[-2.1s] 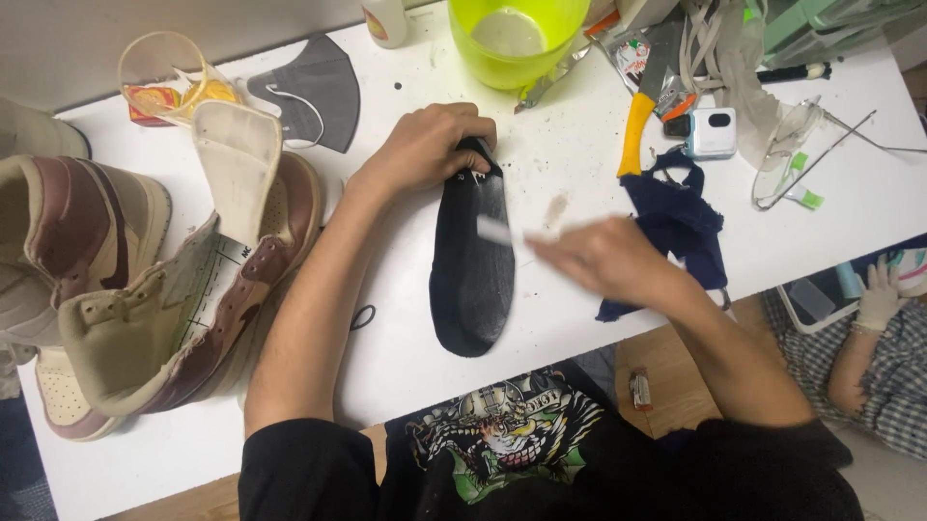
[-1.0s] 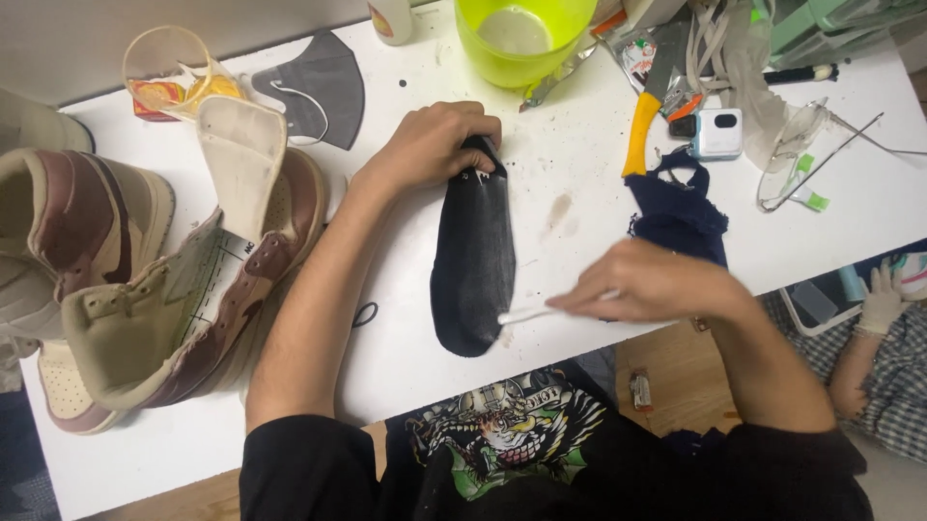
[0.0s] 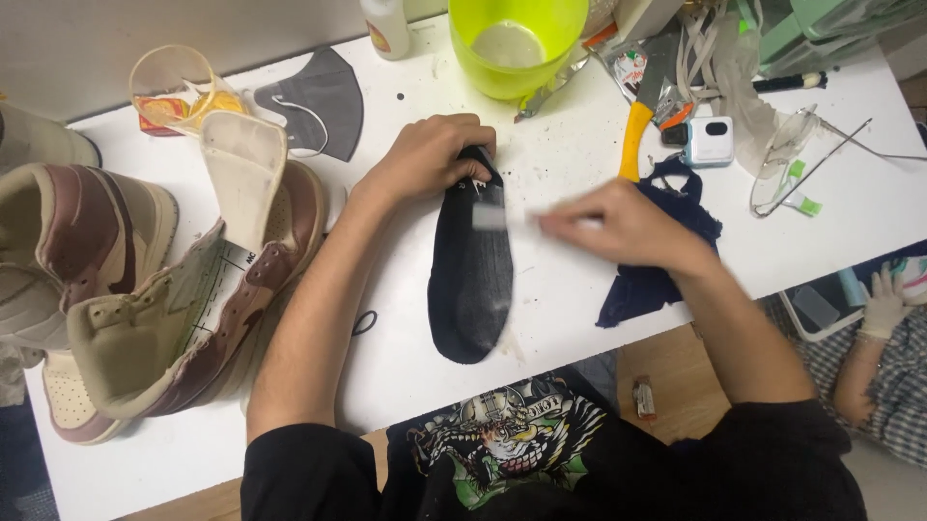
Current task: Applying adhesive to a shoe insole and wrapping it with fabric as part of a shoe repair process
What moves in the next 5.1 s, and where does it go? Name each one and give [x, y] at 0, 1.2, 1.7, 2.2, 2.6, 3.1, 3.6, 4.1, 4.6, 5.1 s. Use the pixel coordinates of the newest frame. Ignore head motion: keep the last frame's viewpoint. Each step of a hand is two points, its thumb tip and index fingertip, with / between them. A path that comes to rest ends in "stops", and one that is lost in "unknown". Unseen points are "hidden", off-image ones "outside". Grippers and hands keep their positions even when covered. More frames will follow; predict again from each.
white toothbrush: [536, 219] [536, 237] [534, 204] [528, 279] [535, 295] [570, 308] [526, 250] [523, 243] [530, 304] [528, 239]
right hand: [547, 250]/[536, 245] [544, 260]/[535, 258] [544, 222]/[531, 214] [540, 287]/[528, 287] [542, 293]/[534, 296] [573, 305]/[558, 304] [535, 271]/[522, 268] [528, 263]/[517, 259] [535, 315]/[521, 310] [532, 256]/[521, 248]

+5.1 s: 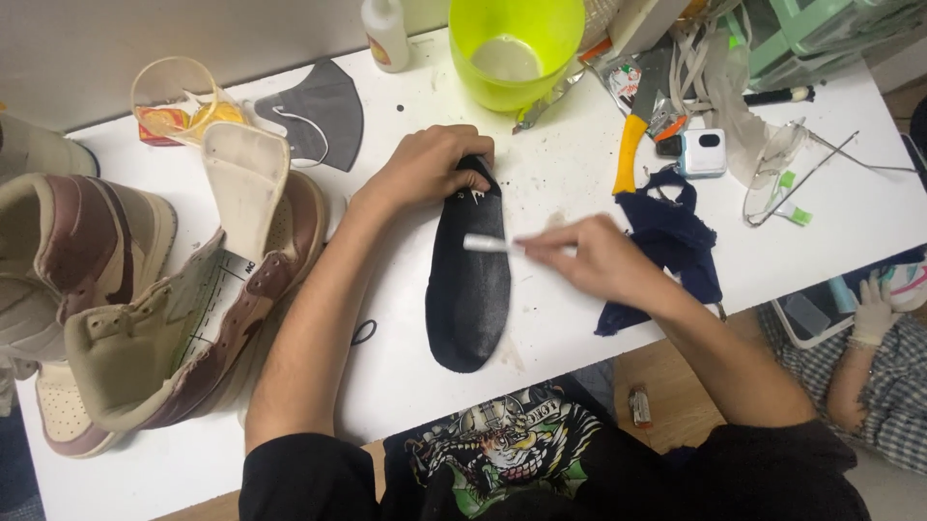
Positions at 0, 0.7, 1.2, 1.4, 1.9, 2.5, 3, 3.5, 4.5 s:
white toothbrush: [527, 247] [530, 281] [533, 305] [528, 270] [540, 300] [538, 211] [540, 298] [549, 248] [525, 328]
right hand: [532, 265]/[520, 257] [532, 288]/[521, 285] [540, 320]/[529, 317] [546, 311]/[532, 304] [544, 289]/[532, 289] [537, 221]/[528, 209] [541, 287]/[525, 284] [550, 262]/[534, 257] [532, 312]/[514, 311]

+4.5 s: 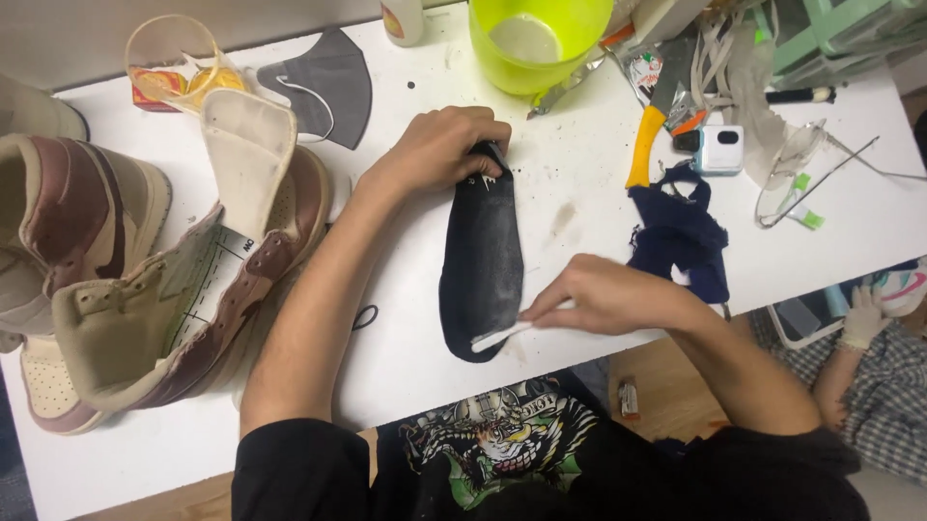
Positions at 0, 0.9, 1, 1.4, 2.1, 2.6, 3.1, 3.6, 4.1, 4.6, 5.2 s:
white toothbrush: [530, 321] [549, 240] [531, 271] [534, 288] [541, 283] [551, 323] [612, 56] [524, 55] stops
navy blue fabric scrap: [676, 234] [676, 234] [676, 234] [676, 234] [676, 234] [676, 234] [676, 234] [676, 234] [665, 248] [713, 247] [674, 238]
right hand: [541, 307]/[522, 305] [558, 247]/[550, 237] [543, 286]/[530, 279] [537, 284]/[535, 301] [546, 285]/[534, 284] [559, 327]/[539, 314] [586, 53]/[600, 62] [673, 237]/[712, 195] [662, 237]/[692, 198] [750, 231]/[748, 207] [660, 187]/[671, 202]

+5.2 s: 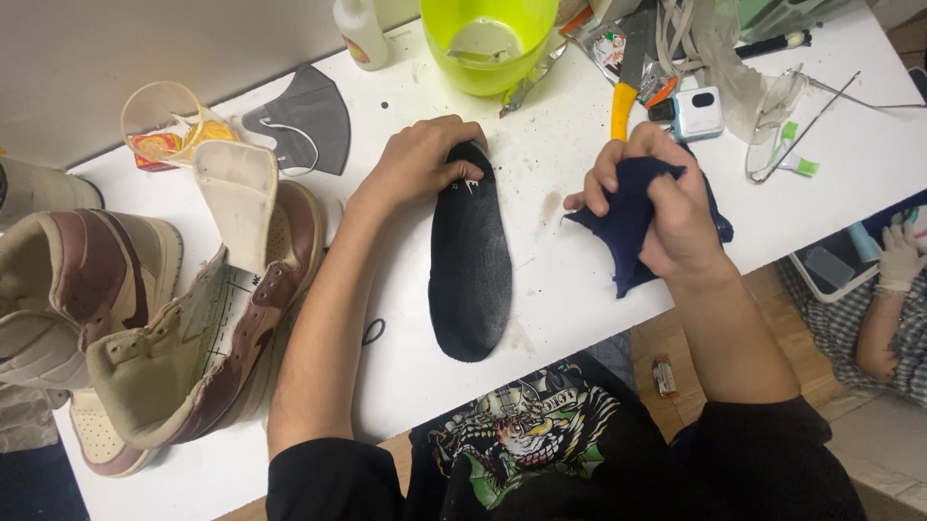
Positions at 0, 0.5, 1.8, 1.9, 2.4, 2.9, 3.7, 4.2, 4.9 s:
navy blue fabric scrap: [637, 210] [587, 203] [595, 244] [597, 248] [598, 263] [590, 285] [603, 307] [577, 265] [620, 244]
right hand: [622, 162]/[636, 174] [528, 229]/[528, 165] [515, 225]/[486, 205] [511, 227]/[481, 204] [512, 238]/[482, 209] [523, 286]/[486, 263] [562, 350]/[509, 332] [559, 255]/[549, 256] [613, 251]/[632, 234]

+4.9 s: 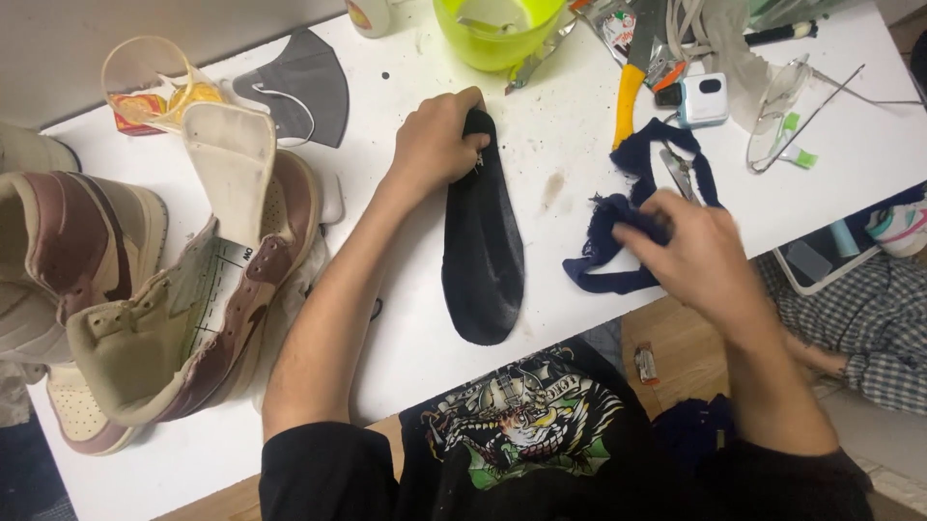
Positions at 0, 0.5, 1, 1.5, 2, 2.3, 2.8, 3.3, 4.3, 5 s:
navy blue fabric scrap: [626, 229] [645, 226] [648, 238] [646, 227] [594, 244] [577, 223] [559, 221] [567, 240] [573, 271] [574, 292]
right hand: [616, 235]/[635, 219] [674, 228]/[667, 215] [654, 242]/[660, 229] [664, 200]/[669, 196] [515, 189]/[492, 181] [528, 213]/[495, 185] [524, 253]/[501, 225] [538, 280]/[508, 260] [544, 317]/[515, 300] [535, 356]/[508, 337]

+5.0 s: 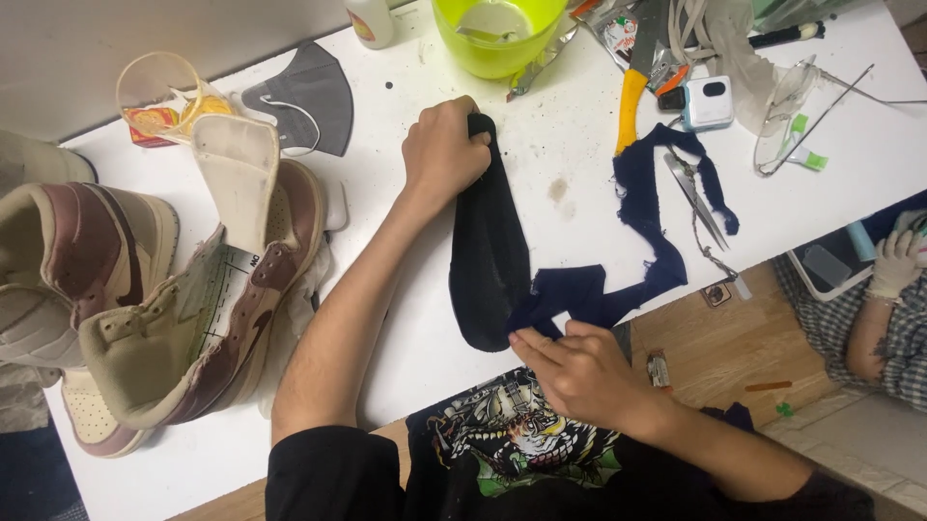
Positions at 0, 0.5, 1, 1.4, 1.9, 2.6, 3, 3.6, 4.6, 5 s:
navy blue fabric scrap: [577, 297] [573, 307] [642, 262] [643, 230] [605, 243] [585, 295] [623, 247] [626, 224] [578, 246] [571, 250]
left hand: [473, 144]/[465, 138] [473, 143]/[465, 137] [476, 142]/[465, 134] [479, 143]/[471, 124] [480, 140]/[473, 125] [480, 139]/[469, 134] [482, 139]/[475, 121] [482, 141]/[473, 127] [477, 141]/[467, 135] [473, 142]/[464, 139]
right hand: [538, 362]/[511, 342] [560, 368]/[525, 370] [676, 268]/[642, 228] [663, 232]/[650, 184] [622, 263]/[613, 220] [579, 340]/[561, 326] [641, 254]/[625, 226] [662, 214]/[678, 204] [497, 216]/[490, 226] [495, 264]/[477, 241]

